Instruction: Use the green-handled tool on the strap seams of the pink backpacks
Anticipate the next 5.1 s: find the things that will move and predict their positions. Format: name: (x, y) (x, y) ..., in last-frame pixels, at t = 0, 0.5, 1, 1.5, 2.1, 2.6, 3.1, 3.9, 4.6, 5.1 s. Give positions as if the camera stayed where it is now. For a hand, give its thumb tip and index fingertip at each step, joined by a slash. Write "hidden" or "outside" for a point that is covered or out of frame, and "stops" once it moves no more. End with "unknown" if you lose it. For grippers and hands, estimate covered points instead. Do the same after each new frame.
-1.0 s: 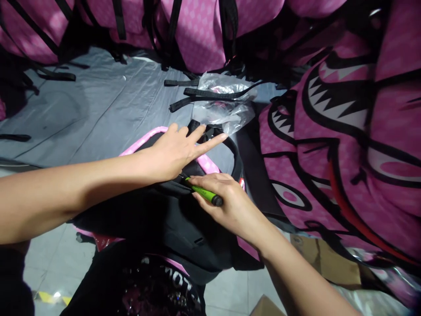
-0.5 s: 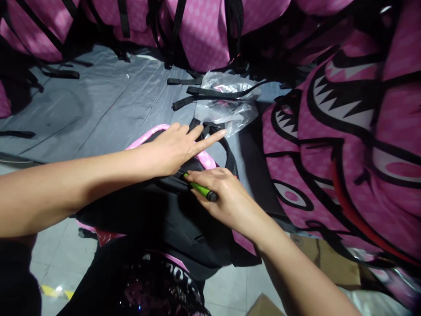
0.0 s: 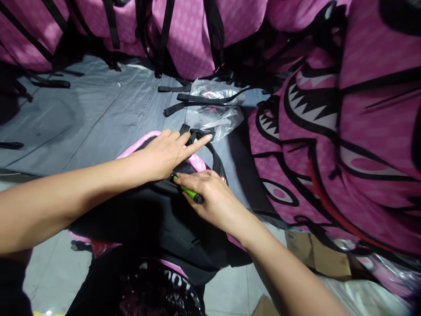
green-handled tool: (188, 190) (188, 190) (191, 191) (189, 191) (189, 191) (184, 188) (186, 187) (168, 191) (158, 189) (159, 188)
pink backpack with black back panel: (164, 211) (163, 210) (166, 209) (165, 209) (165, 207) (162, 205) (166, 205) (176, 215) (172, 215) (170, 213)
left hand: (179, 163)/(210, 136) (179, 158)/(209, 137) (179, 154)/(208, 139) (179, 155)/(207, 138) (177, 154)/(206, 139) (179, 155)/(205, 138) (180, 154)/(206, 139) (149, 173)/(175, 128) (133, 167)/(162, 130) (133, 163)/(162, 132)
right hand: (190, 193)/(175, 186) (180, 189)/(176, 181) (181, 185)/(178, 182) (178, 184)/(176, 180) (181, 186)/(178, 182) (178, 184)/(174, 179) (178, 184)/(175, 180) (161, 188)/(158, 178) (153, 188)/(149, 179) (153, 188)/(146, 178)

